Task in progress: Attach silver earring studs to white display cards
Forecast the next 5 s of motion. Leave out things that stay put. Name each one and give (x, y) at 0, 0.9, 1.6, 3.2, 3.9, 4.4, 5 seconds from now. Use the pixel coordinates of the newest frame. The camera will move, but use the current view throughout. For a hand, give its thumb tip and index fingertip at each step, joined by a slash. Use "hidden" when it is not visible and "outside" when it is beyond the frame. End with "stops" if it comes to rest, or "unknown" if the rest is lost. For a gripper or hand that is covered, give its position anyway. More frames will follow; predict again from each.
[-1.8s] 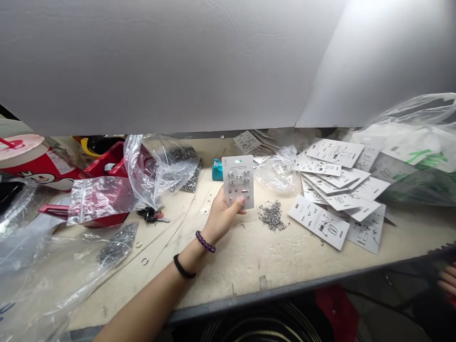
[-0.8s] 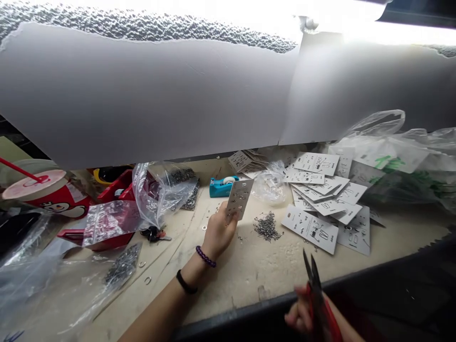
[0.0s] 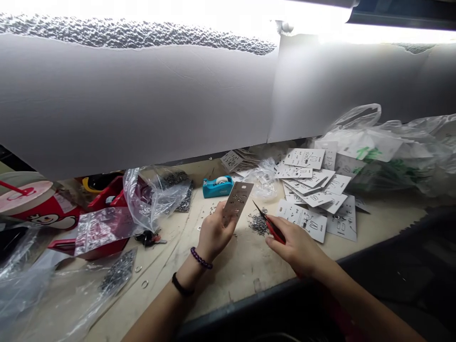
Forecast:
white display card with silver earrings: (237, 202) (241, 203) (244, 206) (236, 205) (229, 201) (218, 196) (240, 226)
red-handled pliers: (269, 224) (260, 220) (268, 236) (416, 223) (387, 217) (373, 214) (373, 214)
left hand: (234, 215)/(233, 205) (232, 219)/(236, 209) (230, 220)/(237, 212) (238, 218)/(235, 204) (237, 214)/(231, 203) (227, 206)/(218, 196) (233, 221)/(233, 212)
right hand: (267, 237)/(262, 222) (261, 230)/(268, 233) (259, 235)/(260, 240) (420, 211)/(385, 193) unknown

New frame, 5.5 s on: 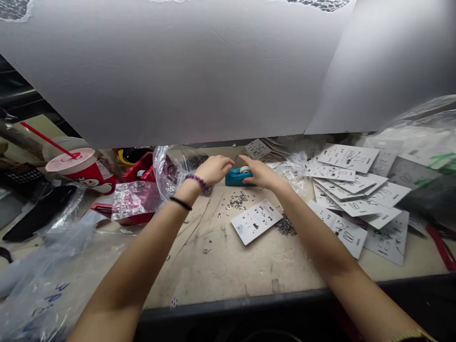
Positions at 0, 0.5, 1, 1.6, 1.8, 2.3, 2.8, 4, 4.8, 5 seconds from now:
small piece of clear tape: hidden hidden (230, 170) (227, 170) (233, 171) (255, 173) (270, 201) (262, 206) hidden hidden
left hand: (233, 168)/(234, 169) (234, 172)/(231, 174) (225, 171)/(221, 171) (225, 175)/(221, 175) (219, 169)/(216, 168) (256, 177)/(251, 180) (259, 215)/(254, 209) (258, 213)/(256, 201) stops
right hand: (243, 182)/(238, 157) (246, 183)/(239, 155) (246, 183)/(240, 155) (246, 183)/(241, 155) (246, 183)/(241, 156) (255, 175)/(258, 179) (271, 201)/(270, 203) (265, 206)/(264, 208) (263, 209)/(263, 211) (264, 209)/(264, 211)

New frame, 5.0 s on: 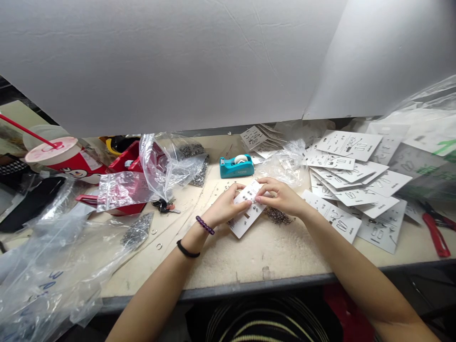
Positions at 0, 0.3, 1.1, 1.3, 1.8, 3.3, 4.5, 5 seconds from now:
left hand: (252, 203)/(248, 190) (252, 202)/(248, 190) (249, 202)/(249, 191) (250, 202)/(249, 191) (249, 206)/(250, 190) (255, 201)/(251, 194) (261, 200)/(254, 203) (261, 199)/(254, 202)
right hand: (256, 199)/(256, 201) (255, 198)/(258, 201) (257, 200)/(260, 203) (256, 200)/(260, 204) (256, 198)/(261, 203) (256, 200)/(260, 202) (257, 195)/(253, 185) (256, 195)/(253, 184)

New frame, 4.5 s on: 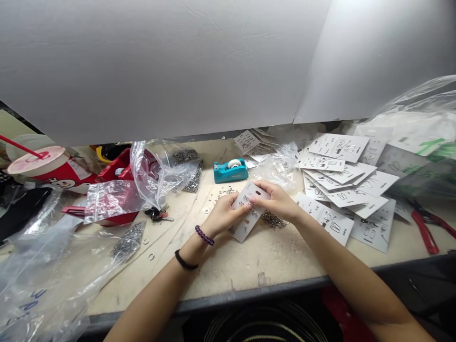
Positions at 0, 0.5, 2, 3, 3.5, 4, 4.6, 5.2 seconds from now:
white display card with silver earrings: (248, 210) (248, 210) (253, 201) (250, 202) (250, 198) (251, 200) stops
left hand: (254, 205)/(247, 208) (254, 205)/(248, 207) (248, 209)/(248, 209) stops
right hand: (250, 200)/(246, 190) (250, 200)/(246, 189) (252, 205)/(253, 203) (250, 206)/(249, 205) (252, 202)/(249, 201) (252, 204)/(254, 202) stops

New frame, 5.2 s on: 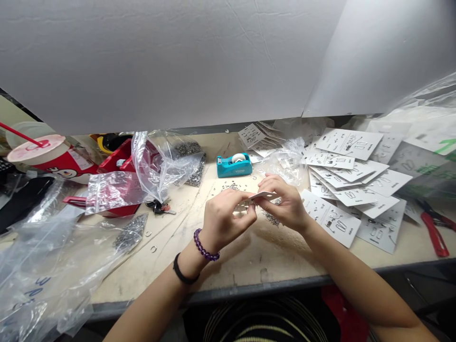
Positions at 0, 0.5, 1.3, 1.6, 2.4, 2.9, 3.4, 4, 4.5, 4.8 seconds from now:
white display card with silver earrings: (259, 197) (260, 195) (259, 198) (259, 199) (244, 196) (240, 191) (250, 206) (249, 203) (244, 187) (244, 185)
left hand: (250, 205)/(255, 201) (251, 205)/(256, 198) (249, 205)/(255, 201) (248, 205)/(254, 203) (236, 182)/(238, 179) (241, 186)/(234, 175) (243, 194)/(238, 191) (246, 197)/(240, 197) (234, 179)/(230, 177) (232, 179)/(229, 175)
right hand: (256, 199)/(259, 201) (258, 199)/(260, 200) (255, 201)/(260, 203) (255, 202)/(259, 205) (262, 183)/(254, 181) (254, 194)/(252, 195) (258, 196)/(253, 199) (249, 201)/(256, 199) (269, 178)/(263, 168) (263, 184)/(257, 181)

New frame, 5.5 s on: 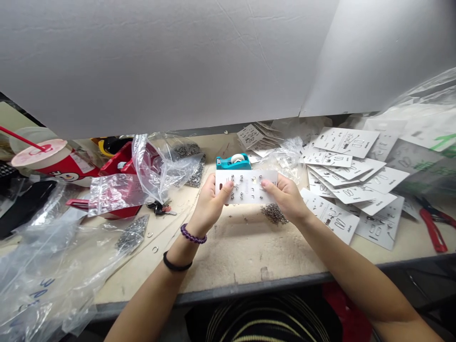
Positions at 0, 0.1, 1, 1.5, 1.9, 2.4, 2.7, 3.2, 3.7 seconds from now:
white display card with silver earrings: (247, 187) (247, 187) (233, 194) (233, 194) (251, 162) (256, 159) (249, 164) stops
left hand: (234, 180)/(230, 176) (234, 181)/(231, 176) (218, 181)/(207, 195) (214, 175)/(213, 173) (237, 187)/(236, 175) (237, 187)/(236, 179) (238, 186)/(234, 184) stops
right hand: (262, 182)/(258, 182) (263, 181)/(259, 182) (282, 175)/(268, 167) (257, 194)/(252, 195) (262, 180)/(257, 173) (264, 179)/(259, 171) (260, 183)/(254, 176) (257, 187)/(253, 180) (255, 191)/(252, 182)

